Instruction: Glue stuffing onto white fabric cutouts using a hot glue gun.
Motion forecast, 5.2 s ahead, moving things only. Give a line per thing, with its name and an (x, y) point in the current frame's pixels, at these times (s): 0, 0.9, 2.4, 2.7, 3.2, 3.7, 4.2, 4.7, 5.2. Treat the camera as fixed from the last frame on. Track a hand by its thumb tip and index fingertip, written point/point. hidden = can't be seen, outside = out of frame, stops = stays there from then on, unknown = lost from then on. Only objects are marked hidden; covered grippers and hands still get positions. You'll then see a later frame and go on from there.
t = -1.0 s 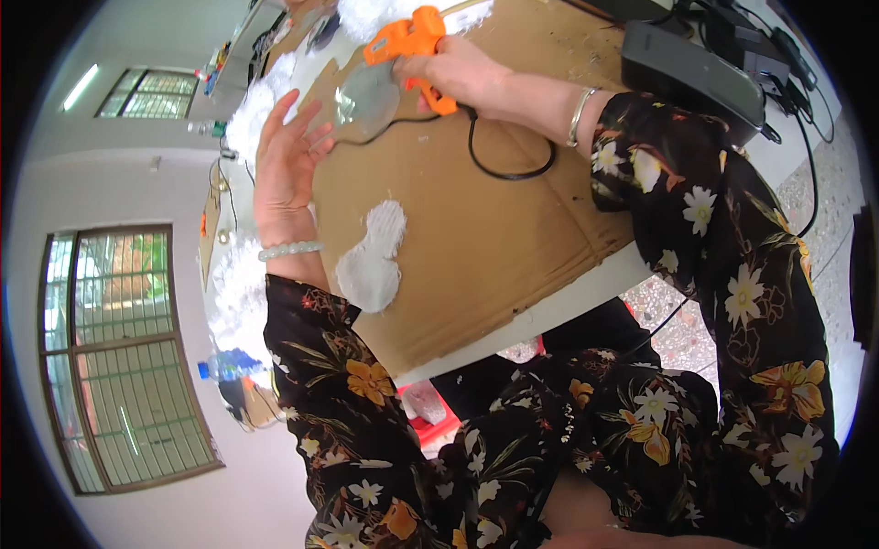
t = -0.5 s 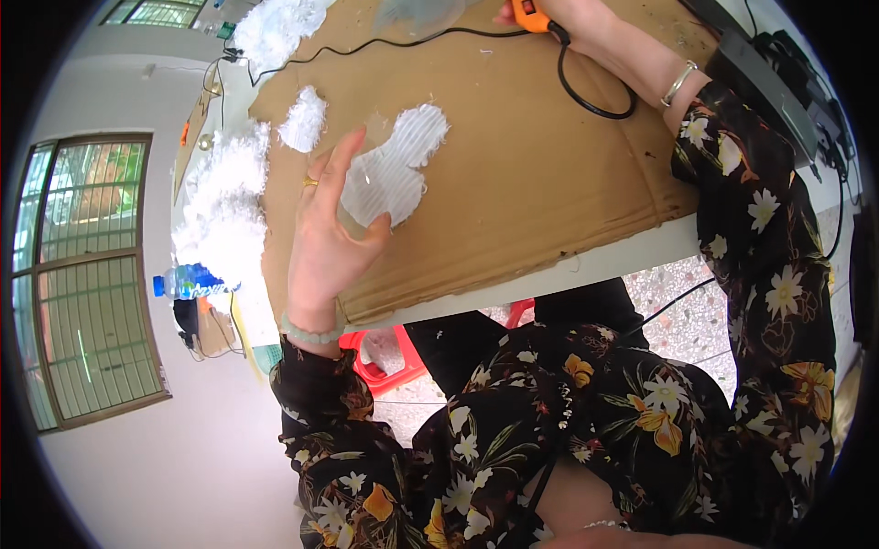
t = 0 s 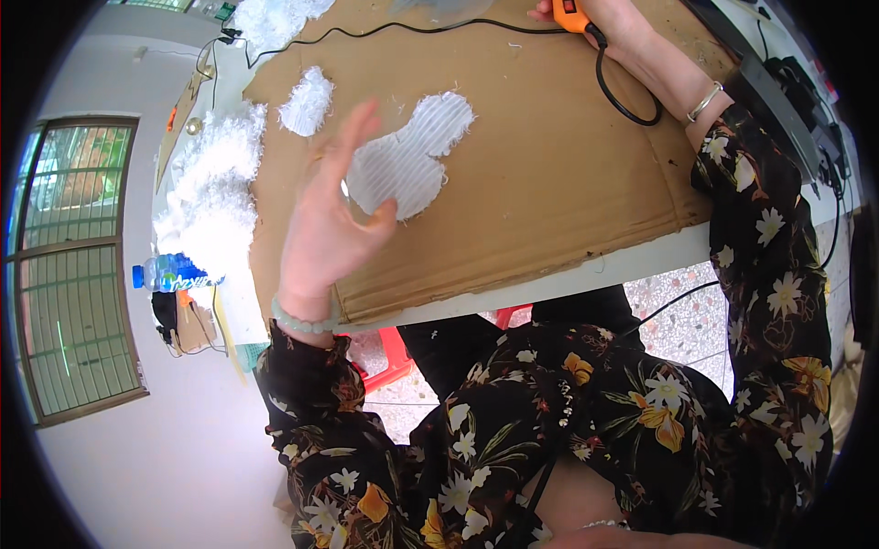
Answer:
orange hot glue gun: (569, 12) (570, 20) (568, 19) (571, 27) (541, 32) (499, 43) (461, 30) (461, 34) (433, 53)
clear plastic oval sheet: (375, 173) (376, 180) (384, 187) (385, 189) (383, 192) (384, 186) (384, 184) (385, 184) (379, 188)
left hand: (378, 202)/(372, 105) (364, 187)/(352, 136) (421, 233)/(418, 200) (385, 231)/(376, 198) (373, 216)/(367, 194) (388, 220)/(387, 202) (388, 230)/(399, 203) (395, 231)/(401, 212) (375, 222)/(383, 202)
right hand: outside outside outside outside outside (452, 4)/(447, 14) (445, 44)/(437, 63) (445, 49)/(439, 70) (427, 94)/(415, 99)

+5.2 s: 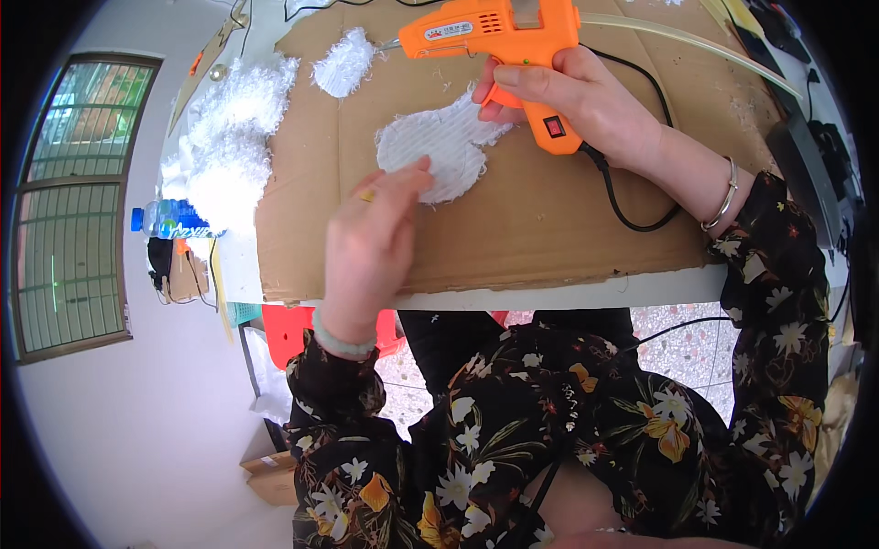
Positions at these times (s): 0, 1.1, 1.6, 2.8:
orange hot glue gun: (511, 37) (513, 38) (481, 67) (507, 66)
left hand: (412, 196)/(424, 177) (453, 227)/(443, 178) (497, 235)/(478, 174) (498, 224)/(480, 178)
right hand: (499, 76)/(479, 79) (506, 78)/(484, 76) (476, 106)/(477, 79) (506, 98)/(524, 84)

